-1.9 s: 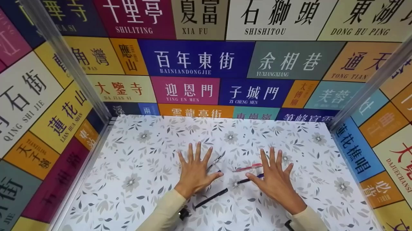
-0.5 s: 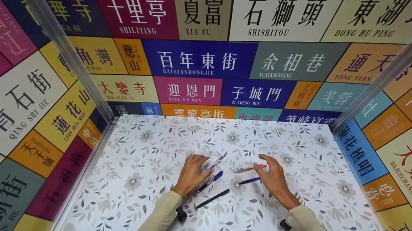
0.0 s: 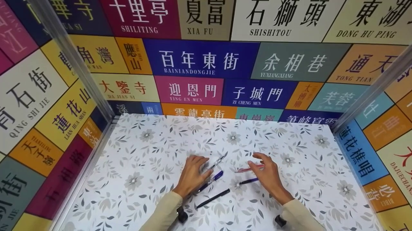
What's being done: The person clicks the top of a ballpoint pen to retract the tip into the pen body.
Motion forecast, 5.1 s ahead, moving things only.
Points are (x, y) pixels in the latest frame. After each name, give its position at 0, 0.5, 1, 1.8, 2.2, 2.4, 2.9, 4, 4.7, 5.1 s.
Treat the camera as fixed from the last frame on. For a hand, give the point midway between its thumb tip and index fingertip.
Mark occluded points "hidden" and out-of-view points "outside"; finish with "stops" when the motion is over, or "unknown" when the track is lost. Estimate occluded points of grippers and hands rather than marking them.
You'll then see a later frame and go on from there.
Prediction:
left hand: (214, 162) (215, 163) (213, 166) (212, 169) (212, 169) (211, 169) (211, 169) (212, 166) (216, 168) (218, 169)
right hand: (254, 155) (249, 154) (245, 153) (234, 154) (231, 154) (229, 155) (226, 156) (228, 150) (232, 152) (233, 153)

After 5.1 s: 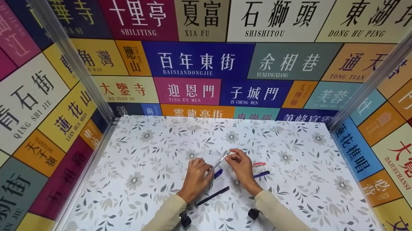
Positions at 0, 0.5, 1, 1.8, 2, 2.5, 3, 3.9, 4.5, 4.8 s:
clear gray ballpoint pen: (220, 162) (222, 164) (224, 165) (227, 169) (228, 170) (232, 174) stops
left hand: (217, 166) (220, 170) (224, 172) (230, 178) (232, 179) (236, 182) (236, 184) (238, 185) (236, 186) (234, 185)
right hand: (232, 151) (232, 151) (233, 152) (233, 156) (234, 157) (235, 160) stops

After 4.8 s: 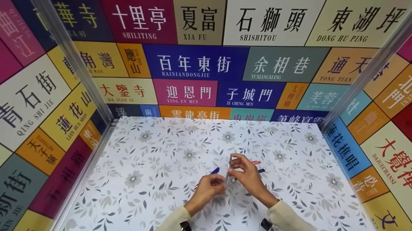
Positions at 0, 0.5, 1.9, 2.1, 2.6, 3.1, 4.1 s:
clear gray ballpoint pen: (228, 173) (225, 170) (212, 170) (210, 169) (203, 169) (200, 169) (196, 168)
left hand: (230, 181) (224, 177) (208, 172) (206, 171) (201, 171) (198, 170) (194, 168)
right hand: (233, 159) (235, 159) (227, 163) (226, 163) (221, 163) (218, 163) (213, 160)

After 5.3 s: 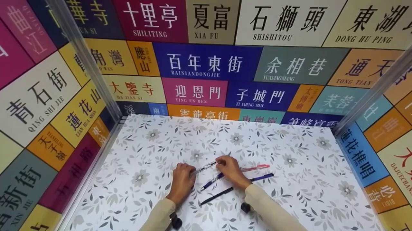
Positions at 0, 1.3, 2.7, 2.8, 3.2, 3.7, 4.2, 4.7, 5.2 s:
left hand: (199, 169) (211, 178) (212, 182) (212, 182) (212, 182) (211, 183) (211, 182) (213, 180) (218, 180)
right hand: (221, 160) (229, 166) (230, 169) (230, 169) (229, 169) (229, 170) (229, 169) (230, 167) (233, 164)

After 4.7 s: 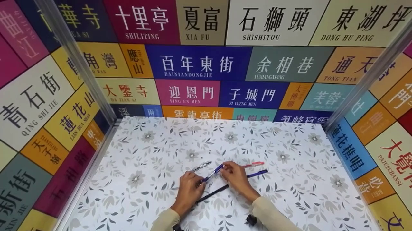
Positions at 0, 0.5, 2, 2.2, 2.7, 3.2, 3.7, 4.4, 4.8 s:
blue retractable ballpoint pen: (211, 175) (214, 173) (223, 174) (223, 174) (225, 177) (230, 180) (231, 182) (234, 185) (235, 186)
left hand: (209, 178) (213, 178) (223, 182) (224, 183) (227, 187) (233, 190) (235, 191) (238, 194) (239, 195)
right hand: (225, 164) (227, 162) (232, 159) (232, 160) (232, 163) (236, 164) (237, 166) (238, 170) (239, 171)

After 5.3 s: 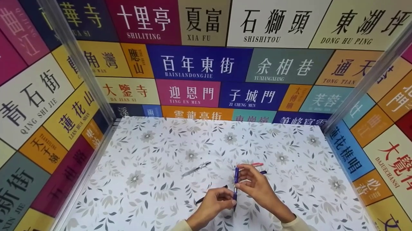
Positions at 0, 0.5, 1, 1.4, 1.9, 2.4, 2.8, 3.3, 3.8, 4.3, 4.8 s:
blue retractable ballpoint pen: (236, 189) (237, 191) (237, 191) (237, 192) (235, 190) (234, 187) (233, 184) (229, 183) (224, 183) (217, 184) (212, 185)
left hand: (240, 197) (242, 199) (242, 199) (241, 200) (240, 198) (237, 195) (233, 193) (227, 189) (222, 188) (215, 188) (210, 187)
right hand: (239, 172) (241, 174) (241, 175) (240, 176) (240, 174) (242, 171) (244, 170) (244, 171) (241, 173) (235, 176) (232, 178)

